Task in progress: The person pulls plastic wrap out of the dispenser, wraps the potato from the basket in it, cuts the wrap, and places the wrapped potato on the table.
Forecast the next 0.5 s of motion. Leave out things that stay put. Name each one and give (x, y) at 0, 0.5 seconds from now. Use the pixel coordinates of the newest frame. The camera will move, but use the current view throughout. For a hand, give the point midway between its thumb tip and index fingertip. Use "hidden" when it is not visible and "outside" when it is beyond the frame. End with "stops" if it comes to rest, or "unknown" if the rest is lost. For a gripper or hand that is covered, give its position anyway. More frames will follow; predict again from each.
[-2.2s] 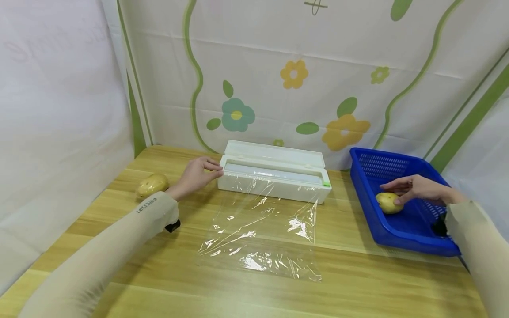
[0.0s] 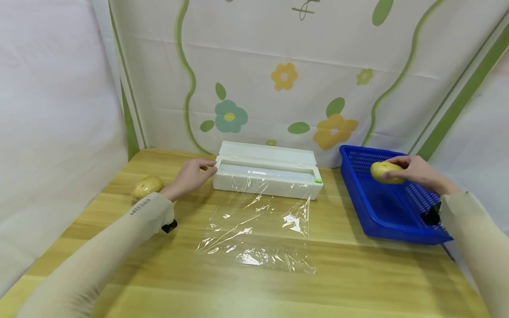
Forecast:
yellow potato: (387, 172) (369, 162)
left hand: (214, 167) (224, 174)
right hand: (386, 169) (371, 158)

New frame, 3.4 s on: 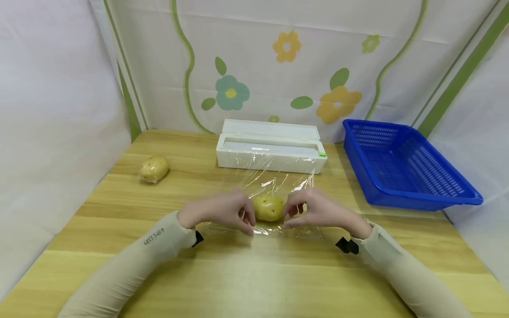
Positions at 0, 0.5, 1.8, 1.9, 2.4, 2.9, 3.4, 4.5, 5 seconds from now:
yellow potato: (268, 208) (268, 208) (268, 207) (268, 207) (269, 208) (270, 207) (270, 201) (270, 192) (270, 190)
clear plastic wrap sheet: (264, 201) (266, 201) (266, 193) (266, 193) (266, 193) (268, 191) (267, 189) (269, 182) (269, 181)
left hand: (251, 233) (246, 239) (245, 213) (245, 212) (266, 212) (269, 207) (268, 197) (264, 181) (268, 192)
right hand: (285, 223) (288, 243) (288, 215) (287, 214) (286, 210) (288, 207) (284, 212) (276, 194) (274, 190)

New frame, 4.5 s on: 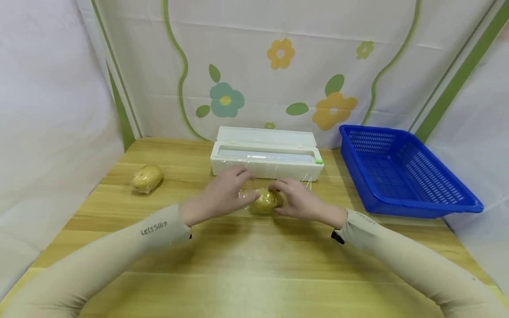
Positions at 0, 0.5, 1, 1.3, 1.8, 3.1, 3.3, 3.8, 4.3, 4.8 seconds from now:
yellow potato: (265, 201) (265, 198) (266, 195) (265, 193) (263, 187) (267, 178) stops
clear plastic wrap sheet: (263, 192) (264, 190) (265, 189) (264, 187) (264, 184) (267, 177) stops
left hand: (258, 190) (262, 201) (263, 197) (261, 192) (260, 186) (259, 180) (259, 179) (257, 179) (257, 182) (256, 185)
right hand: (271, 202) (270, 199) (271, 197) (270, 198) (267, 192) (270, 181) (271, 182) stops

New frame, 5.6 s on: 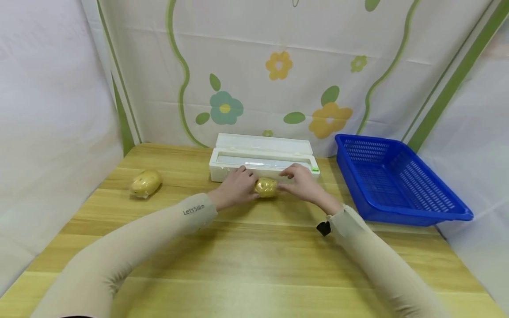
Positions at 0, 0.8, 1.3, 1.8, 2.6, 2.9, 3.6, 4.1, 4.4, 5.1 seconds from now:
clear plastic wrap sheet: (266, 185) (273, 186) (276, 186) (241, 188) stops
left hand: (257, 190) (259, 192) (267, 189) (302, 174) (319, 170) (318, 170) (314, 170) stops
right hand: (279, 182) (315, 171) (317, 171) (318, 171) (320, 171) (320, 171) (315, 171) stops

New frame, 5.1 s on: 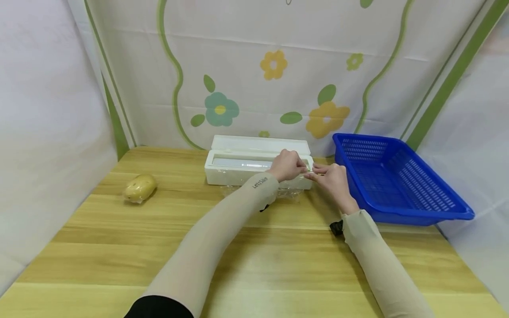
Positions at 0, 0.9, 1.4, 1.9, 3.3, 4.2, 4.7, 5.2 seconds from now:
green slide cutter: hidden (291, 170) (257, 167) (227, 165) (210, 164) (210, 164) (209, 164) hidden
left hand: (308, 170) (289, 170) (256, 168) (225, 166) (207, 165) (208, 165) (207, 165) (214, 163)

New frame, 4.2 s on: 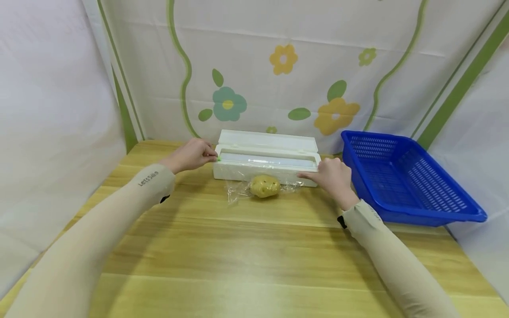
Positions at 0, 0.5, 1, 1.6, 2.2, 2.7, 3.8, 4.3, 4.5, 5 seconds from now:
left hand: (216, 160) (215, 160) (222, 158) (229, 164) (232, 163) (232, 172) (234, 180) (233, 185) (229, 185) (227, 187)
right hand: (314, 176) (316, 176) (313, 173) (318, 185) (315, 180) (311, 185) (300, 192) (301, 209) (302, 207) (302, 205)

